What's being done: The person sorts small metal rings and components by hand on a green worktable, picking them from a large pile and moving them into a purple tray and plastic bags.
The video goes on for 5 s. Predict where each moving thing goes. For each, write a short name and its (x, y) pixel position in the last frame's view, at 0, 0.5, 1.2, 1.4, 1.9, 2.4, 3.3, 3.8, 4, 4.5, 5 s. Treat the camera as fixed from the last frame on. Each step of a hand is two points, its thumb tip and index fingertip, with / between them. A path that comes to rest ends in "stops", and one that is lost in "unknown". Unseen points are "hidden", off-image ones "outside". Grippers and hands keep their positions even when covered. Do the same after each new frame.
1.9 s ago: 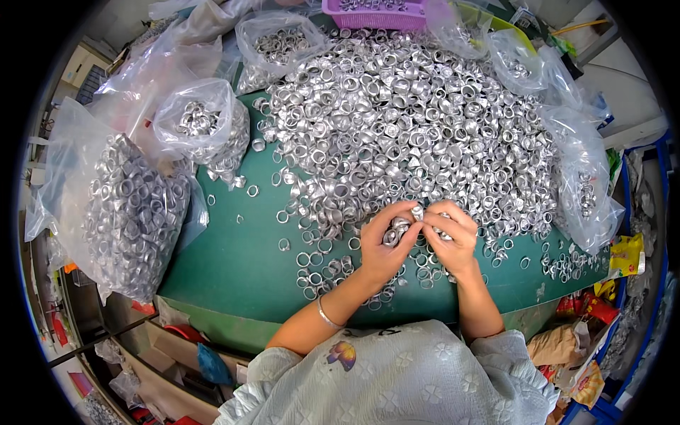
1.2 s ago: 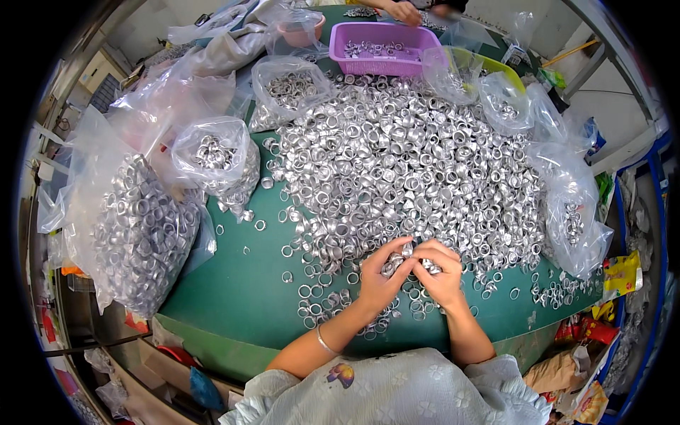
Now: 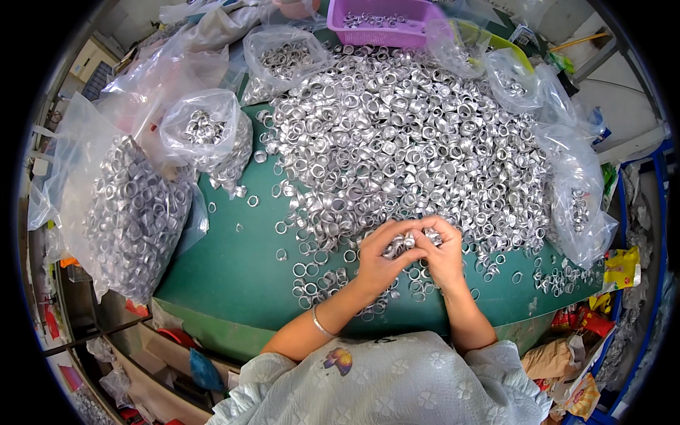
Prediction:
handful of silver metal rings: (397, 246) (390, 245) (382, 232) (385, 230) (387, 236) (387, 231) (389, 232) (391, 234) (391, 234) (390, 236) (378, 229)
handful of silver ring components: (431, 239) (440, 230) (452, 218) (455, 214) (449, 227) (444, 229) (435, 231) (436, 236) (437, 236) (436, 235) (444, 229)
left hand: (420, 244)/(415, 225) (394, 225)/(400, 227) (407, 225)/(410, 214) (411, 230)/(407, 204) (406, 229)/(409, 225) (407, 227)/(406, 222) (411, 229)/(412, 214) (412, 232)/(412, 220) (414, 233)/(413, 220) (414, 236)/(412, 215) (396, 226)/(388, 200)
right hand: (413, 229)/(412, 226) (459, 178)/(458, 174) (452, 150)/(452, 156) (438, 211)/(438, 208) (425, 227)/(425, 216) (467, 151)/(464, 149) (420, 229)/(416, 225) (418, 234)/(417, 231) (418, 235)/(417, 229) (418, 233)/(416, 227) (425, 223)/(421, 219)

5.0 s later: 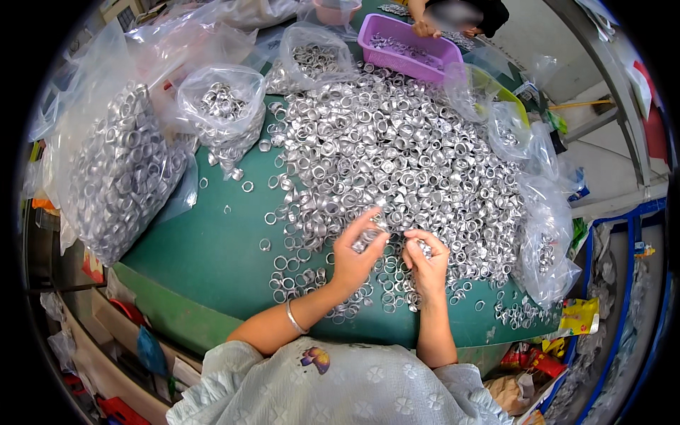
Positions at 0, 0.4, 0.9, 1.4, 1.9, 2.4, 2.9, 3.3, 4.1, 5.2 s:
handful of silver metal rings: (364, 238) (363, 245) (363, 240) (364, 243) (367, 241) (381, 250) (381, 252) (382, 254) (377, 251) (368, 251)
handful of silver ring components: (424, 249) hidden hidden hidden hidden (421, 251) (419, 254) (421, 254) (415, 258) (407, 262)
left hand: (381, 238)/(378, 213) (381, 238)/(383, 231) (381, 232)/(382, 228) (383, 234)/(384, 230) (387, 233)/(386, 220) (401, 253)/(402, 235) (399, 255)/(399, 236) (399, 257)/(403, 237) (397, 248)/(402, 243) (389, 251)/(393, 243)
right hand: (408, 241)/(405, 236) (449, 202)/(456, 184) (448, 198)/(449, 194) (443, 201)/(444, 193) (444, 205)/(442, 208) (407, 247)/(405, 244) (395, 253)/(400, 232) (401, 252)/(406, 233) (396, 258)/(396, 236) (389, 259)/(387, 252)

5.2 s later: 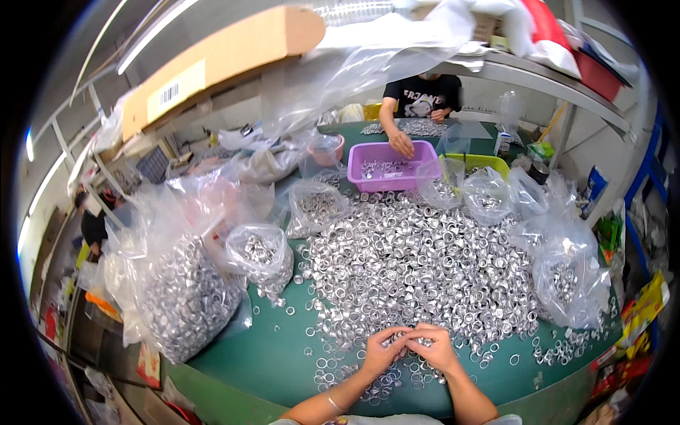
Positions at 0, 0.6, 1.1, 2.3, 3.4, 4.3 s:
handful of silver metal rings: (390, 340) (395, 326) (387, 328) (394, 334) (332, 329) (312, 314)
handful of silver ring components: (424, 341) (425, 324) (412, 331) (438, 335) (438, 337) (445, 329)
left hand: (406, 336)/(410, 330) (414, 321)/(414, 315) (404, 319)/(404, 309) (409, 332)/(408, 322) (347, 324)/(342, 311) (304, 295)/(307, 289)
right hand: (408, 342)/(405, 337) (412, 325)/(404, 319) (403, 319)/(391, 316) (434, 318)/(425, 316) (435, 322)/(426, 317) (444, 310)/(440, 308)

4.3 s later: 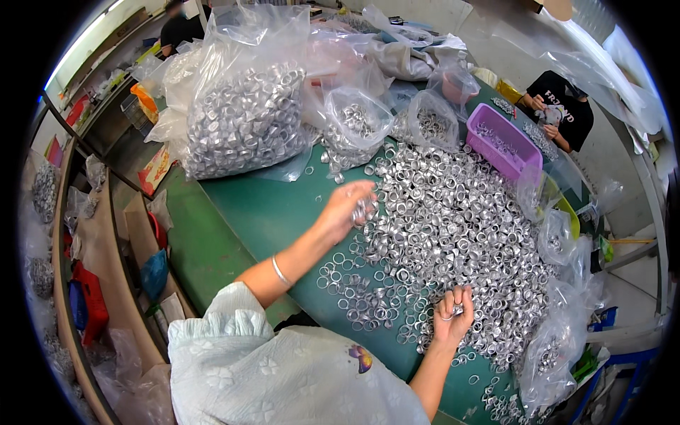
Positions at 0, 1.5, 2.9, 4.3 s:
left hand: (369, 189)/(373, 185) (407, 216)/(413, 199) (439, 327)/(456, 286) (435, 318)/(446, 314)
right hand: (467, 293)/(466, 288) (476, 291)/(468, 284) (472, 321)/(468, 300) (548, 237)/(556, 230)

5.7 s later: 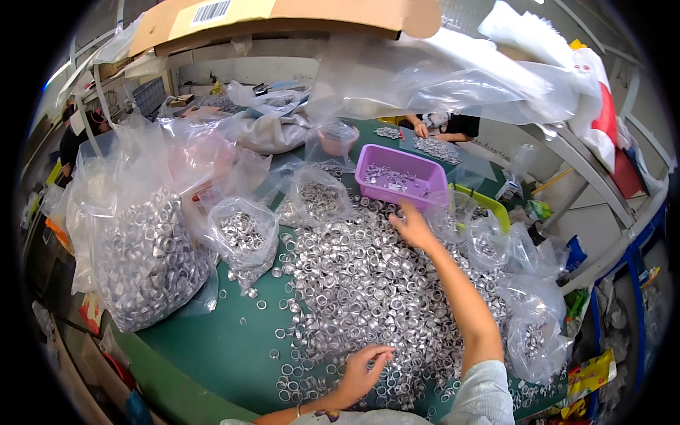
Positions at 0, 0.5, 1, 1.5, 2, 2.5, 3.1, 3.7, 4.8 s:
small bunch of silver rings: hidden hidden hidden hidden hidden hidden (383, 352) (386, 358) (401, 366)
left hand: (384, 356)/(392, 349) (389, 349)/(396, 345) (345, 405)/(354, 387) (364, 390)/(369, 376) (406, 366)/(409, 349) (382, 343)/(386, 338) (387, 358)/(393, 348) (394, 365)/(399, 353) (402, 373)/(407, 358)
right hand: (391, 217)/(397, 200) (408, 382)/(412, 368) (405, 401)/(414, 389) (422, 372)/(431, 360) (424, 348)/(424, 344) (426, 347)/(425, 343) (417, 340)/(419, 335) (406, 360)/(404, 351) (405, 364)/(405, 356)

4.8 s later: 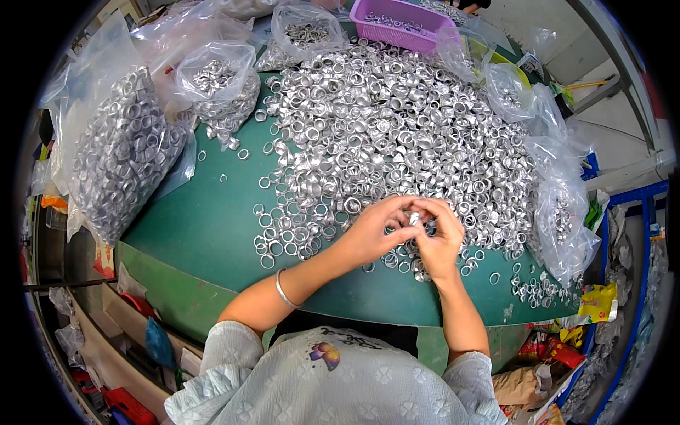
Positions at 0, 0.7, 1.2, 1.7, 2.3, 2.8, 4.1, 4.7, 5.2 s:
small bunch of silver rings: (412, 219) (378, 181) (377, 182) (374, 180) (397, 208) (398, 208) hidden hidden (396, 229)
left hand: (414, 228)/(419, 208) (387, 189)/(388, 172) (387, 188)/(389, 174) (385, 187)/(388, 173) (411, 216)/(416, 204) (408, 221)/(416, 191) (399, 231)/(400, 217) (389, 219)/(391, 209) (417, 239)/(424, 227)
right hand: (417, 218)/(416, 203) (404, 259)/(405, 236) (424, 200)/(427, 197) (404, 197)/(411, 195) (419, 209)/(420, 200) (415, 212)/(416, 205) (446, 221)/(454, 218) (419, 223)/(419, 219) (419, 229)/(418, 220)

